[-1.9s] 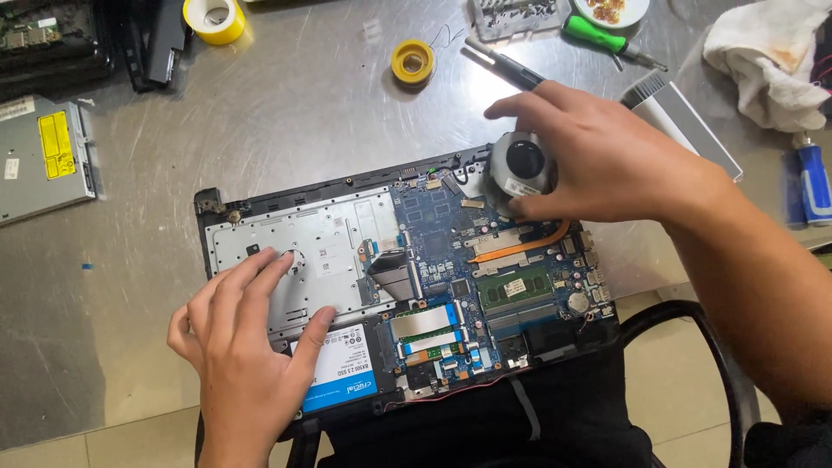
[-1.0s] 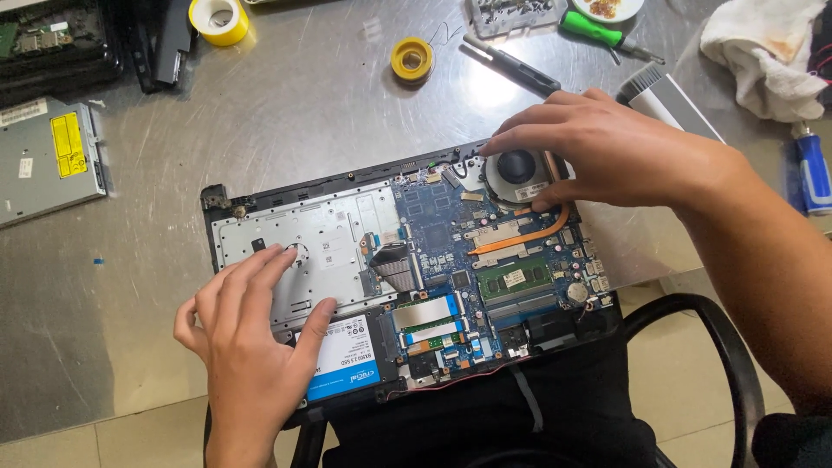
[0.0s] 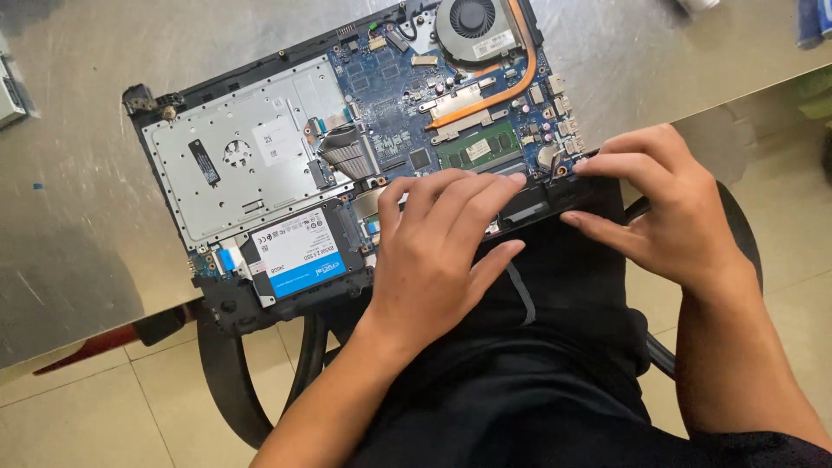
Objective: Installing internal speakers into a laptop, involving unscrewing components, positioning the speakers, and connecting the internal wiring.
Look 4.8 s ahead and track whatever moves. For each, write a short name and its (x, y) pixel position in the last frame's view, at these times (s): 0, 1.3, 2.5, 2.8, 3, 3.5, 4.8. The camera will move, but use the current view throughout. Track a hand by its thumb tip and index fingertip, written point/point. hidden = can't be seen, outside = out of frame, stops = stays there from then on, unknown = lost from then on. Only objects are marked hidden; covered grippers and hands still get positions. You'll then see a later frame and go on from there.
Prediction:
left hand: (520, 234)/(514, 179) (519, 229)/(516, 177) (507, 227)/(513, 183) (507, 226)/(519, 189) (506, 224)/(521, 189) (509, 227)/(512, 183) (511, 219)/(526, 197)
right hand: (566, 214)/(582, 166) (572, 209)/(577, 172) (578, 204)/(588, 171) (580, 202)/(586, 168) (579, 202)/(586, 172) (583, 206)/(591, 183) (579, 207)/(598, 172)

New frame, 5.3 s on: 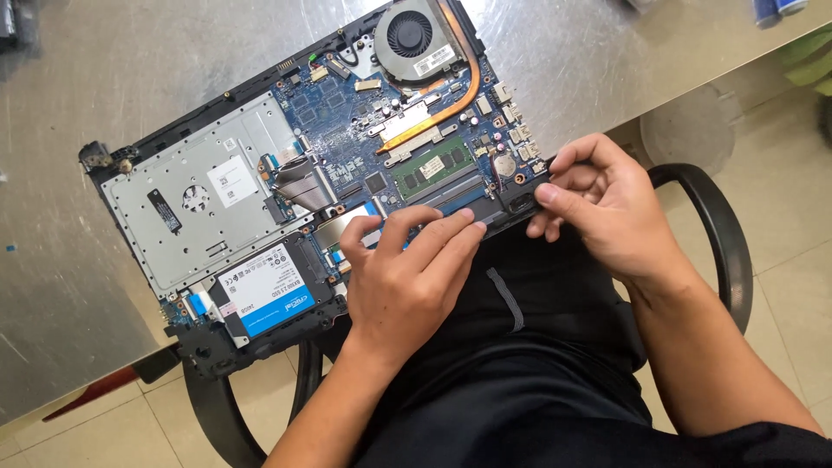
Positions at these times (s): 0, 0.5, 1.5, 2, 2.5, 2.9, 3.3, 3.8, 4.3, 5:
open laptop chassis: (318, 198) (321, 196) (328, 191) (369, 144) (294, 218) (306, 195) (328, 181) stops
small black speaker module: (208, 348) (208, 348) (218, 338) (221, 335) (215, 353) (216, 347) (220, 342) (219, 339) stops
thin red and black speaker wire: hidden hidden (390, 300) (390, 300) (390, 300) (329, 318) (325, 316) (334, 307) (311, 324) (309, 326)
left hand: (478, 230)/(480, 231) (472, 231)/(468, 212) (295, 309)/(242, 284) (207, 359)/(165, 327) (243, 389)/(159, 327) (231, 394)/(163, 329) (225, 386)/(162, 316) (205, 383)/(174, 317) (212, 370)/(172, 308) (213, 366)/(174, 309)
right hand: (538, 189)/(557, 172) (531, 161)/(524, 121) (550, 166)/(547, 115) (570, 161)/(563, 143) (450, 262)/(447, 248) (342, 309)/(335, 302) (340, 305)/(333, 302) (348, 300)/(345, 301) (323, 317)/(318, 317) (316, 318)/(312, 318)

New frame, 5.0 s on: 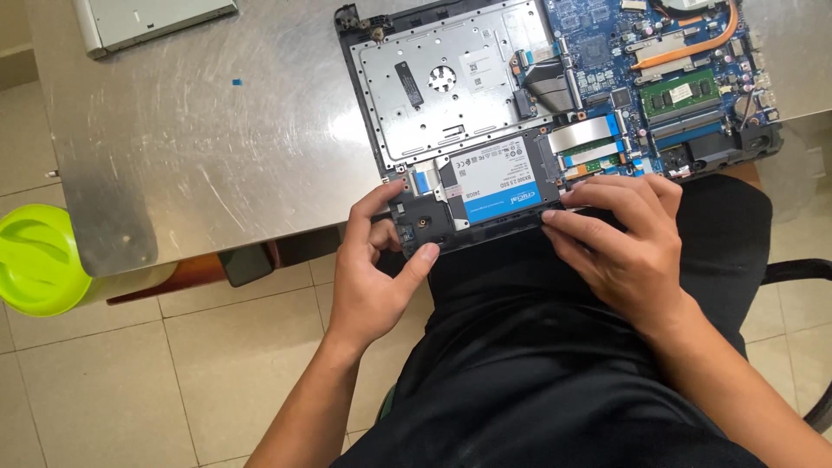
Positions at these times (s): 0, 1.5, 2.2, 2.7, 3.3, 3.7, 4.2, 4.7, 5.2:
open laptop chassis: (562, 94) (562, 94) (562, 94) (562, 94) (562, 94) (562, 94) (562, 94) (562, 94) (558, 112)
thin red and black speaker wire: (549, 221) (576, 206) stops
left hand: (432, 248)/(400, 186) (433, 252)/(435, 219) (449, 248)/(429, 187) (443, 244)/(426, 186) (437, 254)/(405, 224) (426, 267)/(413, 248) (425, 285)/(418, 267) (441, 271)/(367, 222) (440, 242)/(365, 212)
right hand: (545, 219)/(548, 216) (539, 219)/(557, 200) (534, 225)/(549, 164) (525, 221)/(544, 155) (527, 232)/(544, 216) (531, 231)/(533, 220) (524, 243)/(518, 225) (640, 213)/(685, 168) (803, 129)/(733, 163)

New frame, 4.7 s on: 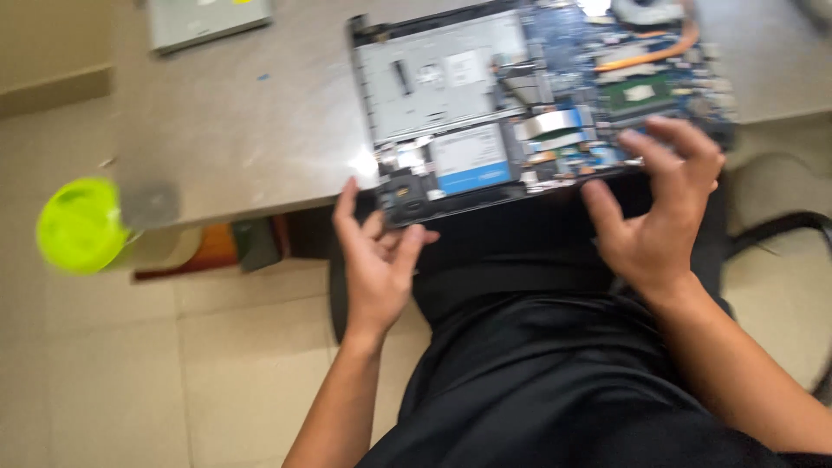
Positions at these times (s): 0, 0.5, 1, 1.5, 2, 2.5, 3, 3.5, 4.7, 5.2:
thin red and black speaker wire: (550, 191) (550, 191) (550, 191) (550, 191) (550, 191) (540, 192) (539, 193) (539, 194) (531, 193) (531, 194)
left hand: (416, 228)/(357, 184) (419, 207)/(356, 176) (448, 202)/(452, 213) (527, 190)/(522, 207) (531, 248)/(521, 250) (487, 191)/(483, 184) (509, 188)/(508, 180) (503, 185)/(516, 185) (501, 179)/(520, 185) (501, 178)/(517, 187)
right hand: (591, 180)/(626, 138) (757, 126)/(699, 159) (692, 131)/(648, 162) (605, 162)/(591, 191) (600, 204)/(615, 209) (552, 183)/(555, 175) (558, 176)/(559, 174) (557, 176)/(560, 177) (542, 179)/(552, 177) (546, 179)/(555, 177)

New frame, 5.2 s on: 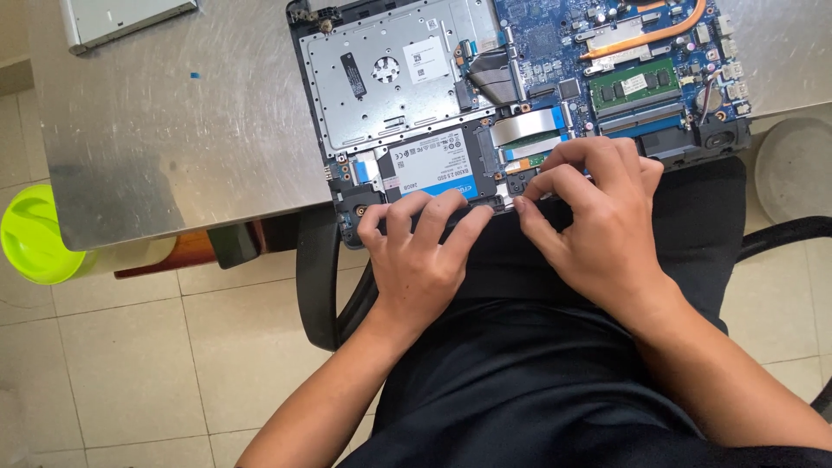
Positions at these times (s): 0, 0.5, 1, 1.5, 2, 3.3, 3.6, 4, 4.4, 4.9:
thin red and black speaker wire: (508, 208) (503, 208) (506, 207) (511, 206) (511, 207) (509, 211) (511, 208) (518, 206) (529, 204) (528, 204)
left hand: (465, 204)/(485, 213) (478, 203)/(481, 206) (446, 222)/(422, 204) (417, 236)/(400, 220) (496, 228)/(490, 206) (483, 219)/(488, 211) (483, 219)/(491, 215) (484, 222)/(496, 217) (480, 220)/(503, 210) (482, 220)/(505, 212)
right hand: (523, 198)/(531, 196) (512, 194)/(520, 196) (510, 204)/(513, 202) (511, 199)/(520, 197) (513, 200)/(523, 196) (516, 204)/(520, 200) (519, 200)/(527, 194) (533, 193)/(537, 186) (554, 189)/(561, 180) (547, 199)/(558, 193)

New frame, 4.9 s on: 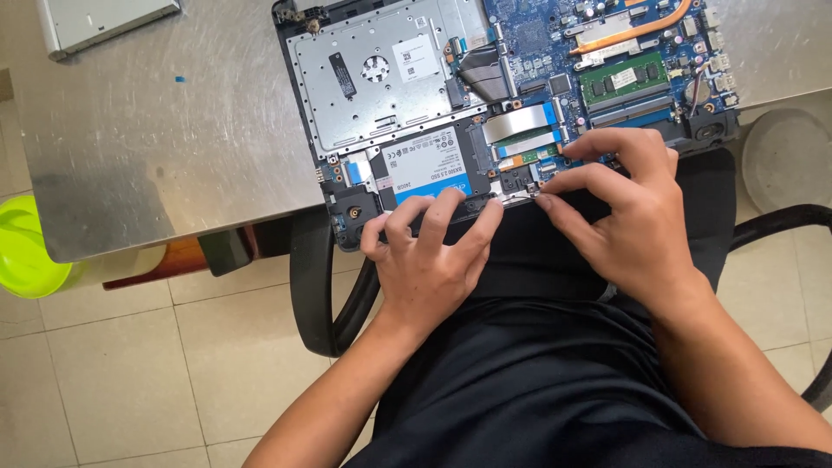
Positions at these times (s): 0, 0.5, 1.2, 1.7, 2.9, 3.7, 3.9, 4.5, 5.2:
thin red and black speaker wire: (520, 200) (533, 197) (545, 193) (545, 192) (552, 190) (575, 184) (577, 183) stops
left hand: (475, 217)/(498, 208) (500, 218)/(508, 197) (520, 222)/(524, 196) (516, 211)/(526, 196) (520, 223)/(524, 193) (556, 224)/(555, 186) (548, 212)/(559, 191) (555, 199)/(566, 187) (553, 215)/(574, 179)
right hand: (539, 194)/(550, 188) (550, 202)/(566, 182) (556, 182)/(563, 180) (549, 179)/(568, 180) (579, 181)/(596, 177) (597, 172)/(594, 173) (596, 171)/(598, 170) (590, 176)/(600, 172) (589, 166)/(610, 175)

